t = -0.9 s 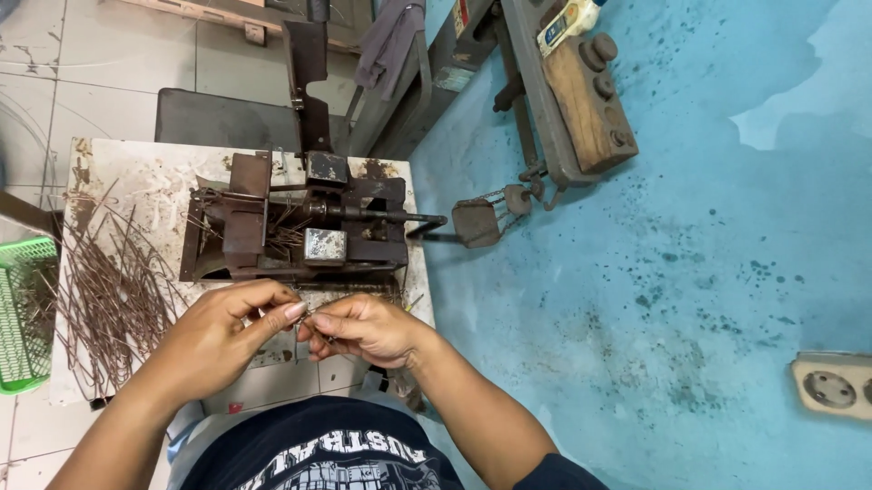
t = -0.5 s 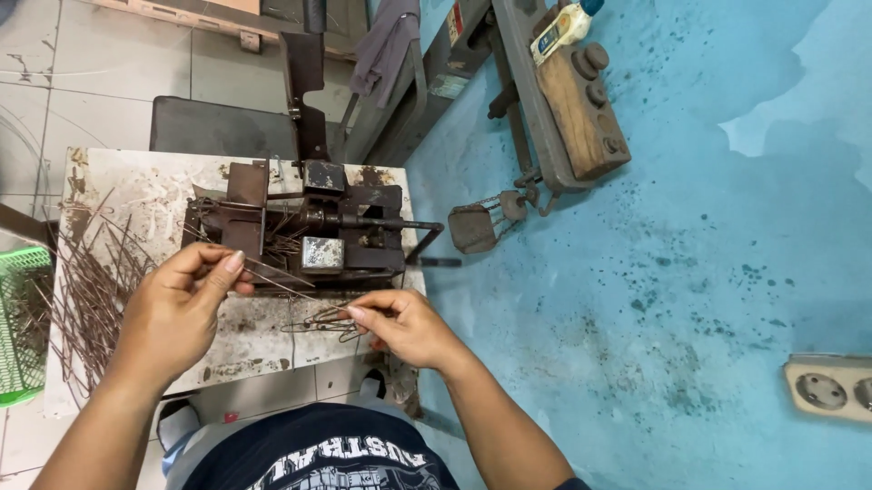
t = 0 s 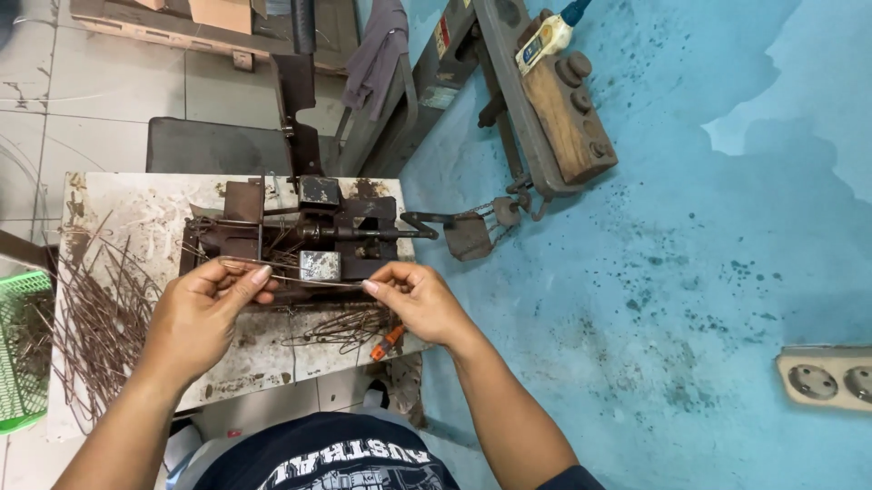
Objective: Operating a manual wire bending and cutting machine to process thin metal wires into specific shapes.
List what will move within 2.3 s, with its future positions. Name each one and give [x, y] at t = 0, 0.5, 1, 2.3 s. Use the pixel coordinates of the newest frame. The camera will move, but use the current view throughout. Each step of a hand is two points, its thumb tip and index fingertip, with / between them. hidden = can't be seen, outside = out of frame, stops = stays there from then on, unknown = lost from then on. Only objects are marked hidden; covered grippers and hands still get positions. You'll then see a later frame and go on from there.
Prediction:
thin bent metal wire: [293, 276] [297, 227] [296, 228] hidden
left hand: [259, 279]/[267, 281] [223, 242]/[233, 232] [283, 267]/[271, 217] [267, 260]/[271, 223]
right hand: [367, 285]/[366, 292] [368, 224]/[370, 225] [341, 225]/[342, 229] [417, 250]/[417, 253]

